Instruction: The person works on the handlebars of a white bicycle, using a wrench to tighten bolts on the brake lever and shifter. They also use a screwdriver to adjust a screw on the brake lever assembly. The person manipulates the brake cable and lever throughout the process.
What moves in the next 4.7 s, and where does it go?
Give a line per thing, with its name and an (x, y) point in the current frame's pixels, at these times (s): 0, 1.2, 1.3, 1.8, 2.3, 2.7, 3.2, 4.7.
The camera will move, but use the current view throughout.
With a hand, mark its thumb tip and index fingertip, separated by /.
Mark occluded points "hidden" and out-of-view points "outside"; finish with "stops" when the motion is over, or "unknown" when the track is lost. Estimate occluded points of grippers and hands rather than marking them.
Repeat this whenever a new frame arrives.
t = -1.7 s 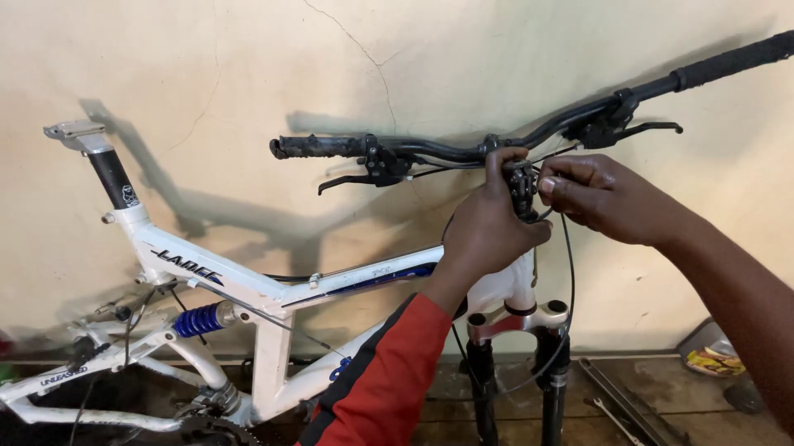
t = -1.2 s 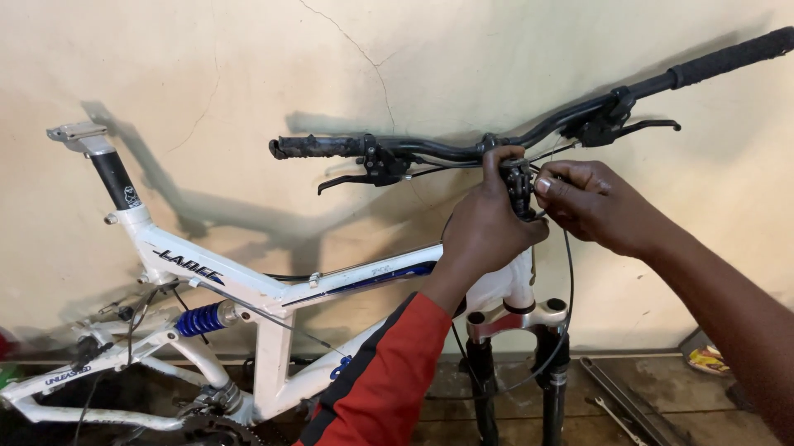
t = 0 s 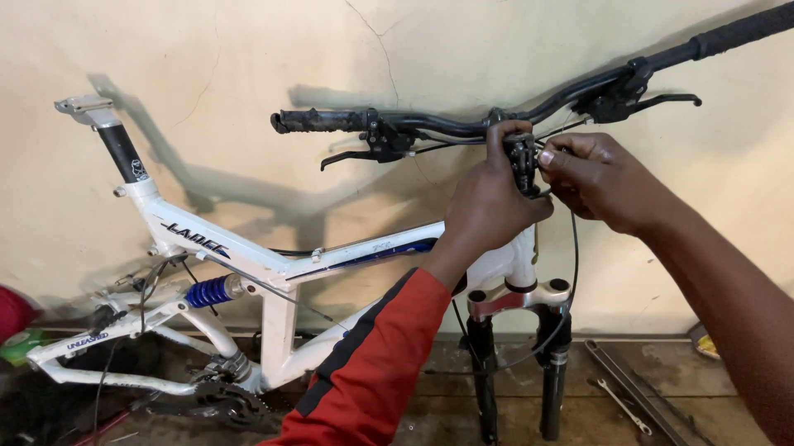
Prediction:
folding hex key multi-tool: (551, 165) (543, 164) (545, 163) (544, 164) (541, 157) (535, 155) (563, 160) (566, 167)
left hand: (545, 204)/(523, 134) (541, 212)/(523, 127) (542, 210)/(525, 127) (531, 190)/(524, 132) (530, 198)/(524, 136) (532, 199)/(523, 135) (539, 204)/(525, 137) (529, 206)/(519, 136)
right hand: (539, 155)/(557, 179) (552, 146)/(536, 172) (557, 147)/(539, 174) (544, 136)/(551, 173) (547, 137)/(551, 171) (540, 145)/(553, 162) (543, 192)/(551, 195) (577, 165)/(561, 155)

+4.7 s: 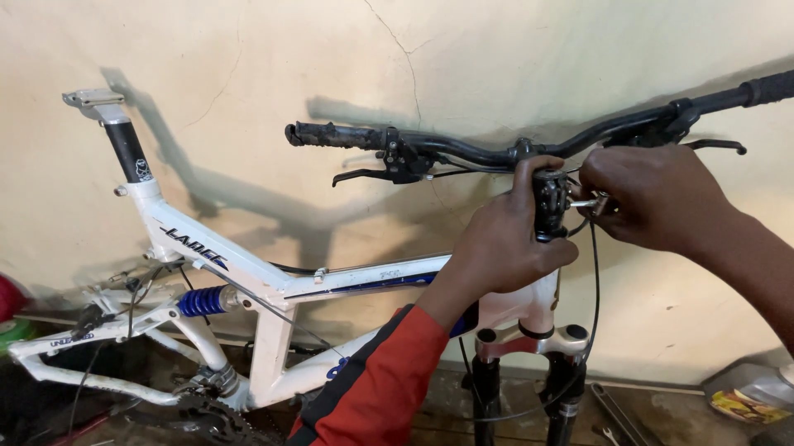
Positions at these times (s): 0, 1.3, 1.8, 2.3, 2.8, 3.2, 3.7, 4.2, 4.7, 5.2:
folding hex key multi-tool: (599, 204) (587, 194) (585, 193) (582, 194) (578, 195) (579, 190) (575, 192) (574, 189) (604, 200) (604, 219)
left hand: (564, 248)/(556, 170) (564, 233)/(554, 169) (559, 234)/(551, 170) (555, 236)/(546, 170) (559, 237)/(548, 170) (560, 237)/(546, 171) (559, 238)/(539, 168) (557, 236)/(536, 160) (560, 231)/(542, 164) (555, 232)/(544, 166)
right hand: (611, 203)/(594, 192) (594, 187)/(587, 205) (592, 195)/(581, 201) (586, 192)/(583, 208) (581, 191)/(596, 213) (609, 192)/(598, 211) (600, 202)/(588, 200) (578, 185)/(569, 182) (572, 194)/(572, 183) (571, 187)/(581, 200)

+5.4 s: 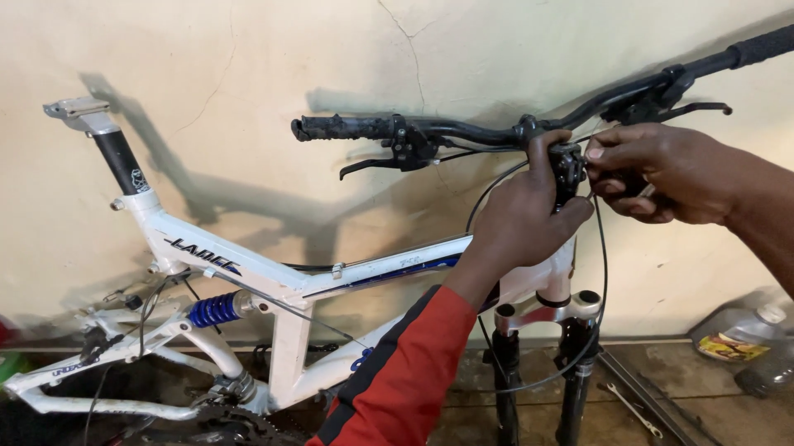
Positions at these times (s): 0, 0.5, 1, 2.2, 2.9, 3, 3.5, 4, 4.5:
folding hex key multi-tool: (627, 182) (621, 188) (615, 191) (624, 179) (599, 166) (598, 167) (591, 161) (587, 153) (620, 184)
right hand: (585, 155)/(602, 176) (584, 158)/(617, 178) (589, 158)/(599, 179) (600, 162)/(630, 169) (592, 150)/(621, 188) (597, 159)/(628, 183) (595, 149)/(609, 185) (593, 148)/(600, 168) (594, 164)/(613, 178)

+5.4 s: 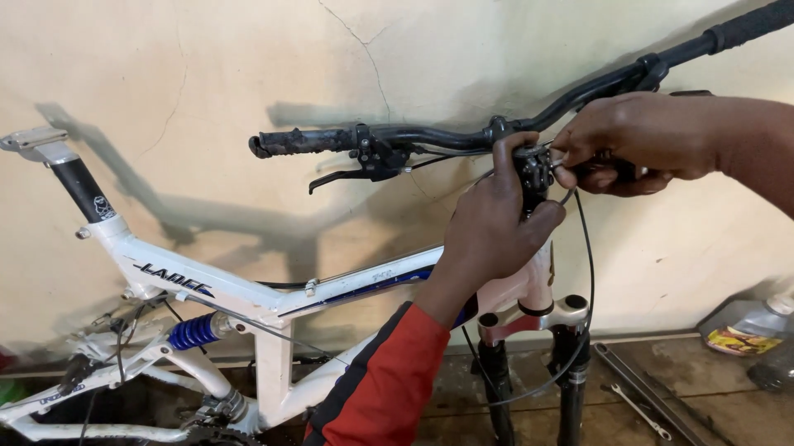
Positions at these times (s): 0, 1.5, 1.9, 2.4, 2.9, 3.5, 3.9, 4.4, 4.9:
folding hex key multi-tool: (608, 167) (591, 183) (601, 177) (620, 171) (615, 169) (623, 168) (609, 171) (613, 170) (606, 171)
left hand: (550, 206)/(532, 142) (563, 163)/(563, 152) (569, 155)/(569, 151) (571, 158)/(569, 146) (568, 161)/(570, 147) (567, 158)/(564, 147) (568, 158)/(568, 153) (568, 160)/(569, 152) (569, 159)/(563, 156)
right hand: (552, 147)/(577, 192) (593, 141)/(575, 125) (595, 126)/(573, 118) (605, 151)/(597, 152) (603, 140)/(590, 157) (600, 129)/(591, 150) (597, 134)/(590, 155) (601, 133)/(593, 158) (586, 132)/(586, 160)

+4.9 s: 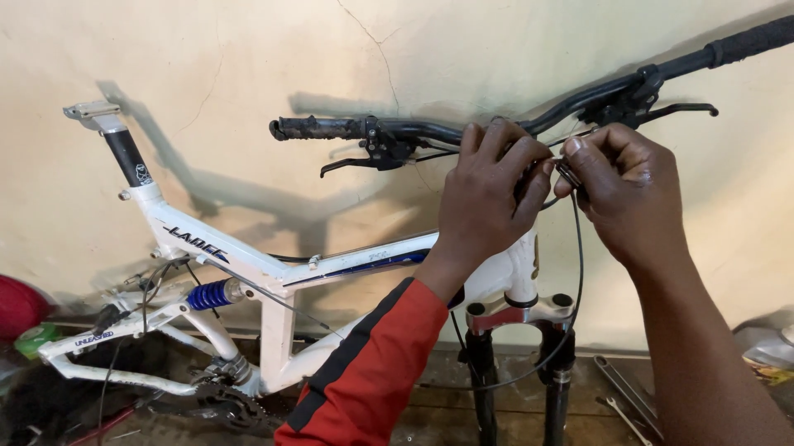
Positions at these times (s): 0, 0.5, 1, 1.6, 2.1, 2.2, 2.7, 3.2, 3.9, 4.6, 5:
folding hex key multi-tool: (572, 176) (568, 183) (578, 191) hidden hidden hidden hidden (563, 173) stops
small silver wrench: (629, 422) (629, 422) (629, 422) (629, 422) (625, 406) (624, 405) (617, 404) (710, 294) (593, 175) (628, 174) (694, 177)
left hand: (548, 164)/(543, 162) (556, 171)/(548, 168) (557, 171)/(553, 169) (597, 247)/(591, 251) (549, 249)/(540, 253) (570, 239)/(561, 244) (543, 194)/(530, 202) (551, 161)/(552, 160) (537, 156)/(544, 156) stops
right hand: (570, 142)/(568, 167) (579, 143)/(581, 179) (648, 169)/(575, 161) (657, 355)/(643, 370) (627, 405)/(630, 408) (627, 411)/(640, 412) (620, 421)/(631, 416) (685, 313)/(697, 299) (599, 192)/(570, 198) (633, 190)/(623, 162) (679, 203)/(683, 169)

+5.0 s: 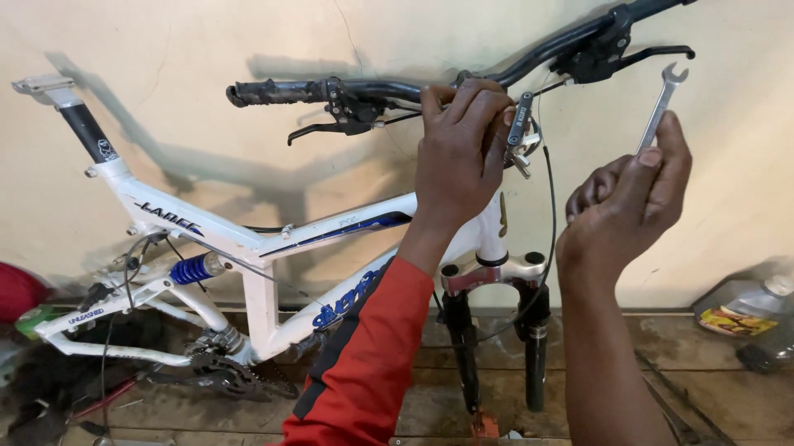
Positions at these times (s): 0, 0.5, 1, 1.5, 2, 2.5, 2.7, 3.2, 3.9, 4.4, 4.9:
small silver wrench: (656, 118) (569, 117) (535, 114) (581, 102) (600, 94) (587, 91) (572, 96) (561, 101) (583, 113) (576, 296) hidden
left hand: (505, 113)/(513, 113) (505, 115)/(512, 111) (509, 114)/(515, 114) (510, 116)/(519, 119) (512, 114)/(516, 114) (511, 118)/(514, 114) (510, 116)/(515, 115) (514, 116)/(516, 114) (510, 117)/(516, 116) (508, 129)/(510, 112) (498, 138)/(487, 148)
right hand: (653, 153)/(660, 116) (585, 141)/(578, 103) (542, 144)/(541, 97) (588, 121)/(579, 94) (609, 121)/(611, 78) (596, 122)/(596, 77) (567, 126)/(561, 84) (564, 129)/(565, 82) (595, 139)/(590, 99) (585, 310)/(580, 315) (554, 378)/(576, 379)

